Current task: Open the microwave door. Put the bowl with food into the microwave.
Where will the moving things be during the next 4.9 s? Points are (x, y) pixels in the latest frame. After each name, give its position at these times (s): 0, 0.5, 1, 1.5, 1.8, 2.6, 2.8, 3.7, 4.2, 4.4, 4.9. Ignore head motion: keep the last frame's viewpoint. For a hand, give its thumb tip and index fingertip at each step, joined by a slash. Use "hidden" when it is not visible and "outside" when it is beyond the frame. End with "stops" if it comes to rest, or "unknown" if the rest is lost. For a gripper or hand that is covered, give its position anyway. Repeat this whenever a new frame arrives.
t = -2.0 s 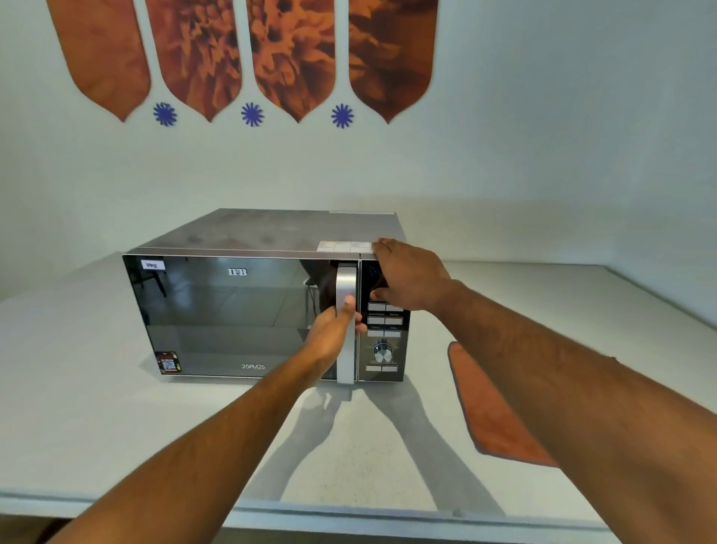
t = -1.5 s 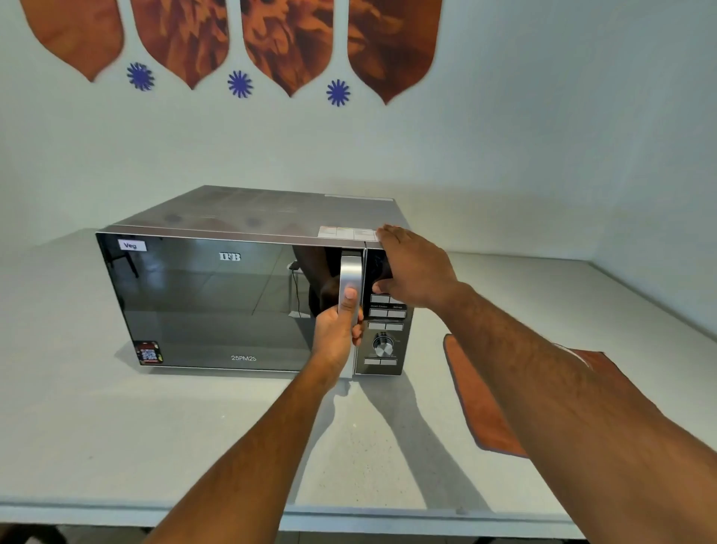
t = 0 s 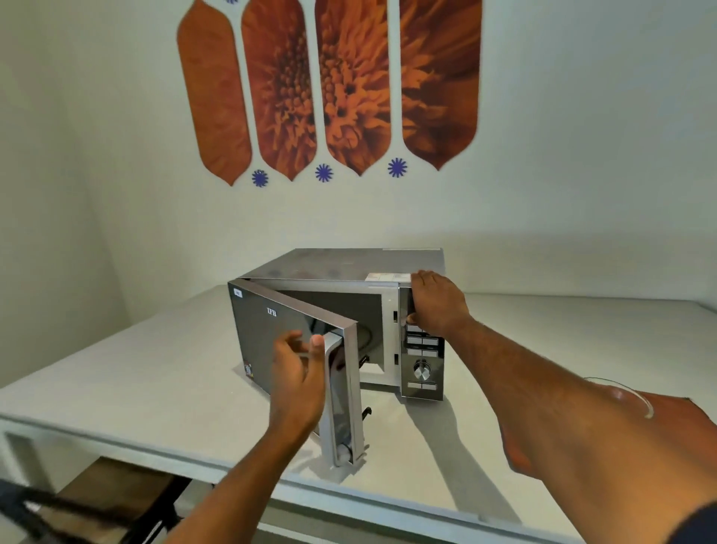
microwave door: (289, 361) (267, 386) (184, 388) (168, 384) stops
glass bowl with orange food: (616, 400) (616, 400) (616, 400) (616, 400) (616, 400) (616, 400) (616, 400) (616, 400) (608, 402) (605, 402) (585, 407)
left hand: (321, 339)/(309, 335) (320, 364)/(288, 335) (196, 395)/(133, 350) (173, 397)/(92, 351) (175, 398)/(93, 350) (307, 361)/(248, 316) (379, 344)/(332, 299) (585, 380)/(558, 348) (580, 382)/(584, 385) (577, 381)/(582, 383) (547, 380)/(554, 379)
right hand: (408, 322)/(417, 274) (412, 320)/(418, 278) (410, 318)/(419, 273) (408, 319)/(418, 273) (407, 319)/(418, 275) (440, 328)/(451, 285) (476, 329)/(491, 290) (614, 380)/(628, 367) (646, 394)/(615, 397) (641, 394)/(619, 396) (626, 402)/(594, 404)

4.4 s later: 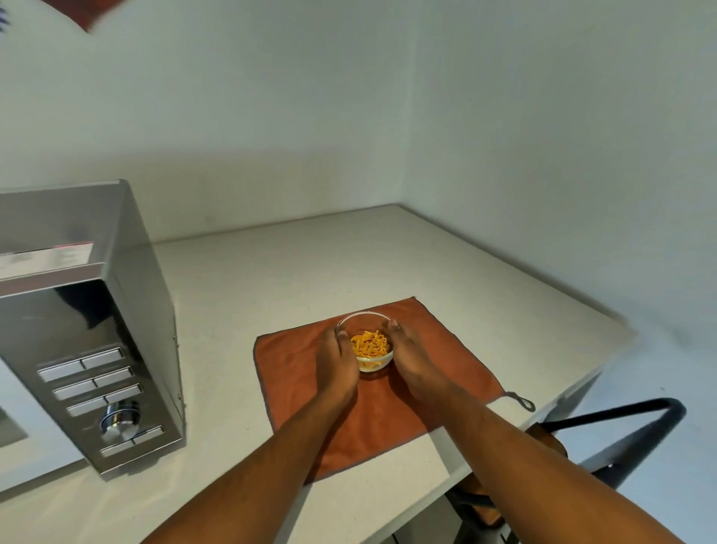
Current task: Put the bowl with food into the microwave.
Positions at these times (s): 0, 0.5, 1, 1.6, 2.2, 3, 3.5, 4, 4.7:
glass bowl with orange food: (366, 342) (355, 371) (307, 464) outside outside outside outside outside outside
left hand: (339, 328)/(343, 324) (311, 349)/(318, 338) (232, 436)/(261, 409) outside outside outside outside outside outside
right hand: (391, 320)/(374, 326) (386, 342)/(360, 355) (344, 399)/(314, 405) (151, 502)/(113, 495) outside outside outside outside outside

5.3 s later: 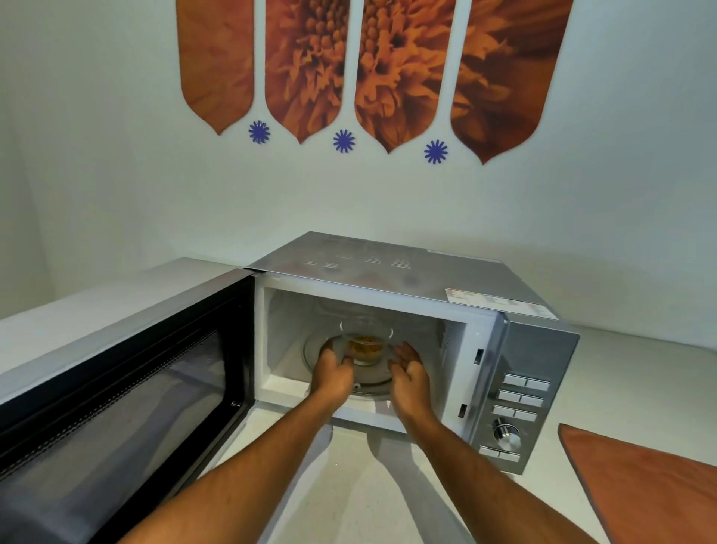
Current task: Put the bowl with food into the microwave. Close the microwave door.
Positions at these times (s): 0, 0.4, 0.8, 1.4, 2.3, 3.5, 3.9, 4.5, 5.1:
microwave door: (129, 421) (129, 421) (129, 421) (104, 438) (265, 486) (364, 379) (361, 371) (361, 369) (369, 380)
left hand: (348, 354)/(339, 342) (344, 383)/(329, 349) (300, 425)/(267, 361) outside outside/(356, 489) (519, 352)/(496, 331) (517, 353)/(497, 318) (521, 353)/(504, 316) (517, 380)/(502, 321)
right hand: (393, 363)/(393, 348) (408, 383)/(408, 362) (460, 388)/(457, 354) (535, 375)/(542, 317) (520, 394)/(539, 317) (509, 382)/(529, 319) (509, 360)/(528, 314) (506, 358)/(525, 314) (522, 377)/(537, 308)

